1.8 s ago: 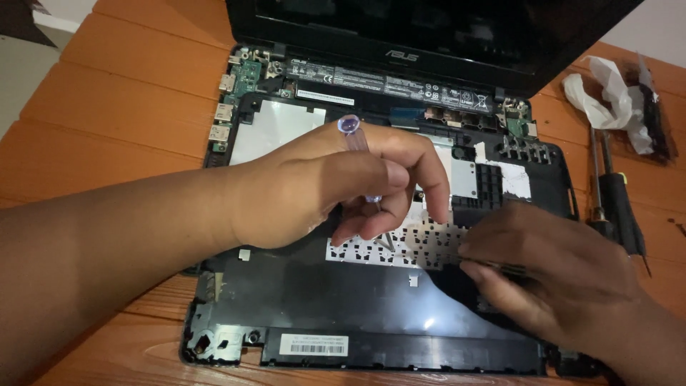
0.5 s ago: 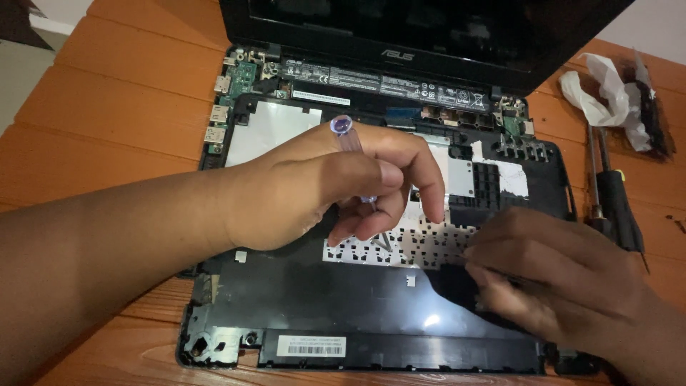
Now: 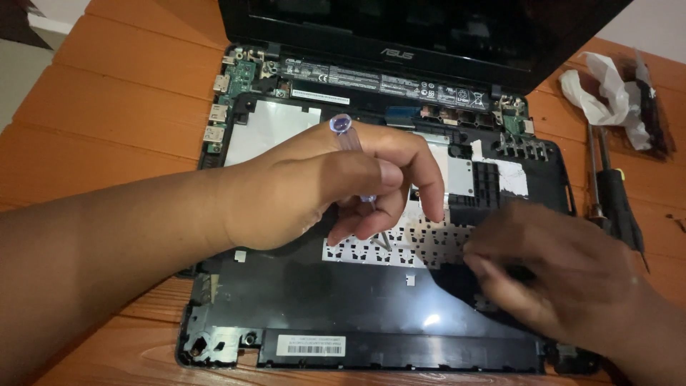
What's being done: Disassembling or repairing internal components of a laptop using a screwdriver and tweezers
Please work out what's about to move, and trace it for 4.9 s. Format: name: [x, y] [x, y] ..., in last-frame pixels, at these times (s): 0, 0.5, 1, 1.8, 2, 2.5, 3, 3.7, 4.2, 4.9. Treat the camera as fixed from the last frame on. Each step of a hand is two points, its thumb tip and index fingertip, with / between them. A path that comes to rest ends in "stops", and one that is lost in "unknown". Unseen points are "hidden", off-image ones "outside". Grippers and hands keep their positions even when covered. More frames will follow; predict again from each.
dark metal tweezers: [525, 265] [542, 266] [542, 278] [560, 257] [558, 258] [554, 261] [552, 262] [554, 261] [546, 261] [541, 267]
left hand: [397, 175]/[430, 224] [398, 175]/[430, 224] [396, 173]/[429, 222] [401, 172]/[430, 222] [394, 173]/[429, 224] [396, 174]/[429, 222] [398, 173]/[430, 222] [399, 173]/[429, 219] [397, 174]/[429, 222] [395, 189]/[430, 222]
right hand: [480, 268]/[476, 262] [477, 264]/[474, 260] [473, 270]/[480, 267] [485, 250]/[496, 266] [480, 249]/[494, 265] [485, 250]/[492, 264] [486, 252]/[490, 267] [486, 254]/[489, 263] [486, 254]/[486, 265] [480, 257]/[492, 265]

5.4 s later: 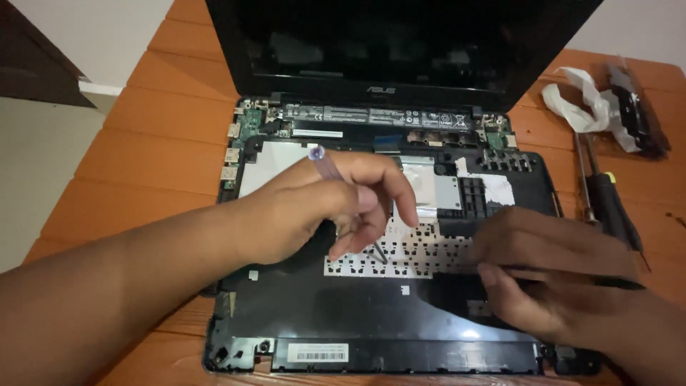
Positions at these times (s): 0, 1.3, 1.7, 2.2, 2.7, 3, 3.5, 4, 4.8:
small screwdriver with clear purple handle: [345, 199] [362, 275] [365, 270] [339, 224] [350, 219] [350, 217] [342, 217] [347, 216] [361, 256]
dark metal tweezers: [547, 274] [442, 278] [433, 276] [425, 232] [430, 227] [428, 226] [421, 225] [427, 226] [428, 261]
left hand: [358, 209]/[407, 227] [420, 324]/[424, 275] [420, 282]/[402, 279] [407, 216]/[393, 245] [411, 214]/[388, 235] [408, 213]/[384, 236] [405, 213]/[384, 235] [412, 207]/[399, 238] [418, 260]/[415, 250]
right hand: [484, 260]/[484, 275] [439, 279]/[478, 287] [424, 298]/[465, 297] unknown

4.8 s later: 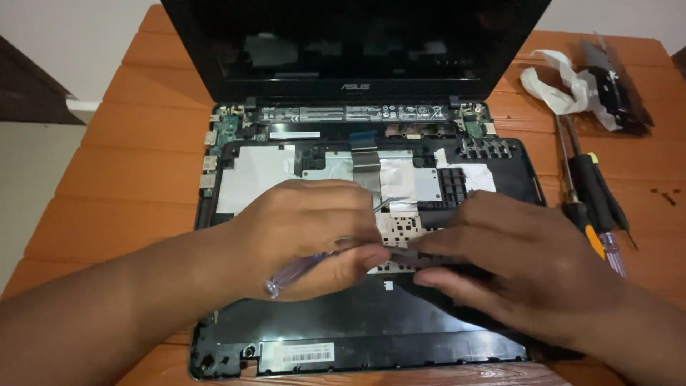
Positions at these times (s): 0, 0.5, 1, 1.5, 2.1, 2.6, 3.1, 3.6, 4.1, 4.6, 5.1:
small screwdriver with clear purple handle: [326, 255] [305, 206] [319, 218] [320, 218] [293, 191] [294, 184] [193, 107] [176, 80] [124, 49] [292, 149] [343, 190]
dark metal tweezers: [399, 255] [502, 209] [486, 240] [485, 239] [510, 206] [498, 210] [554, 226] [589, 182] [562, 159] [523, 166] [501, 189]
left hand: [382, 255]/[381, 246] [371, 198]/[366, 217] [385, 221]/[377, 236] [386, 217]/[377, 236] [340, 161]/[360, 202] [343, 152]/[361, 190] [217, 60]/[279, 98] [107, 22]/[212, 71] [98, 14]/[136, 54] [315, 94]/[306, 146] [386, 205]/[363, 198]
right hand: [423, 282]/[418, 247] [437, 236]/[433, 230] [424, 260]/[414, 259] [424, 265]/[418, 256] [448, 236]/[443, 221] [455, 228]/[444, 216] [490, 192]/[460, 186] [587, 185]/[548, 108] [506, 144]/[515, 130] [484, 172]/[468, 160] [473, 189]/[445, 191]

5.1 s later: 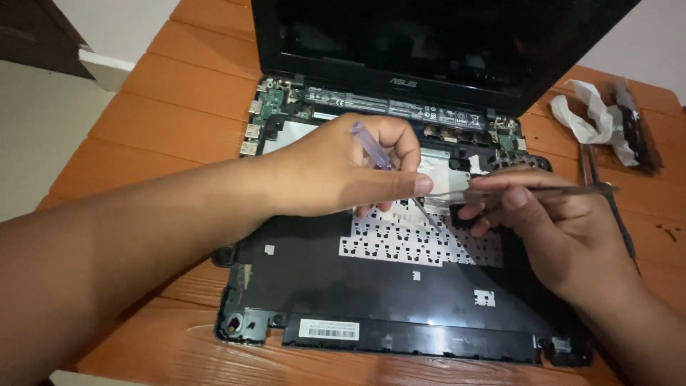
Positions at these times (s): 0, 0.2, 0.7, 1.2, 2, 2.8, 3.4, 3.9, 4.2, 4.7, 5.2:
small screwdriver with clear purple handle: [389, 169] [395, 181] [397, 182] [396, 177] [395, 180] [392, 178] stops
dark metal tweezers: [531, 193] [532, 199] [525, 204] [514, 222] [507, 239] [504, 244] stops
left hand: [432, 188]/[405, 181] [421, 199]/[407, 187] [429, 203]/[413, 204] [433, 190]/[412, 205] [431, 191]/[413, 207] [431, 189]/[408, 208] [433, 185]/[404, 208] [431, 186]/[404, 212] [428, 187]/[411, 211] [425, 189]/[417, 204] [415, 190]/[418, 209]
right hand: [506, 190]/[474, 190] [506, 198]/[485, 195] [502, 208]/[504, 153] [469, 233]/[474, 177] [450, 252]/[452, 243] [441, 256]/[441, 241] stops

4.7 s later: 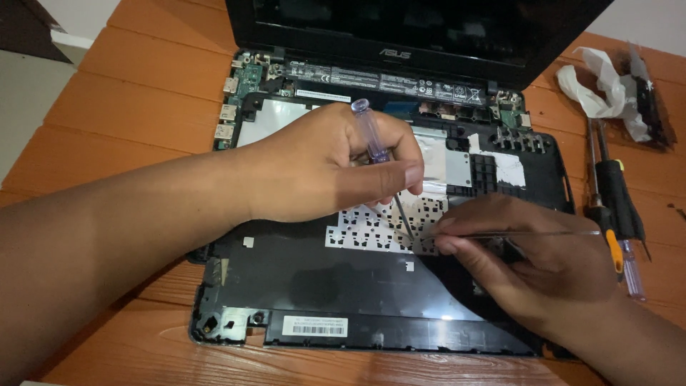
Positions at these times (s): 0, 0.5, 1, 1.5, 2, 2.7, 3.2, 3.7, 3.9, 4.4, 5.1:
dark metal tweezers: [510, 234] [511, 233] [510, 222] [526, 208] [518, 221] [512, 237] [532, 230] [523, 228] [524, 228] [538, 219] [550, 203]
right hand: [441, 245]/[438, 235] [440, 247]/[440, 230] [440, 238]/[438, 222] [457, 221]/[458, 225] [451, 236]/[450, 235] [445, 246]/[446, 232] [462, 232]/[461, 231] [464, 230]/[462, 234] [460, 232]/[460, 234] [473, 218]/[482, 237] [483, 213]/[493, 229]

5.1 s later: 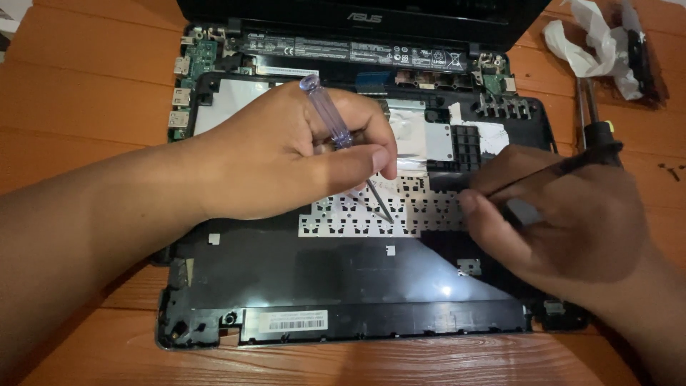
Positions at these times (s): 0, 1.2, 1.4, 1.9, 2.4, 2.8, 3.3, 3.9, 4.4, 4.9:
dark metal tweezers: [536, 177] [528, 180] [521, 181] [513, 188] [513, 181] [527, 168] [520, 180] [559, 180] [514, 216] [482, 228]
left hand: [386, 158]/[388, 177] [385, 154]/[388, 178] [384, 156]/[390, 179] [381, 155]/[389, 177] [380, 155]/[390, 179] [374, 156]/[390, 178] [377, 155]/[391, 178] [389, 154]/[390, 177] [380, 150]/[392, 176] [357, 156]/[377, 184]
right hand: [465, 191]/[476, 208] [468, 194]/[488, 212] [466, 194]/[486, 212] [462, 199]/[485, 216] [467, 198]/[492, 214] [483, 193]/[508, 212] [480, 197]/[509, 214] [459, 202]/[467, 197] [427, 222]/[429, 237] [417, 238]/[422, 233]

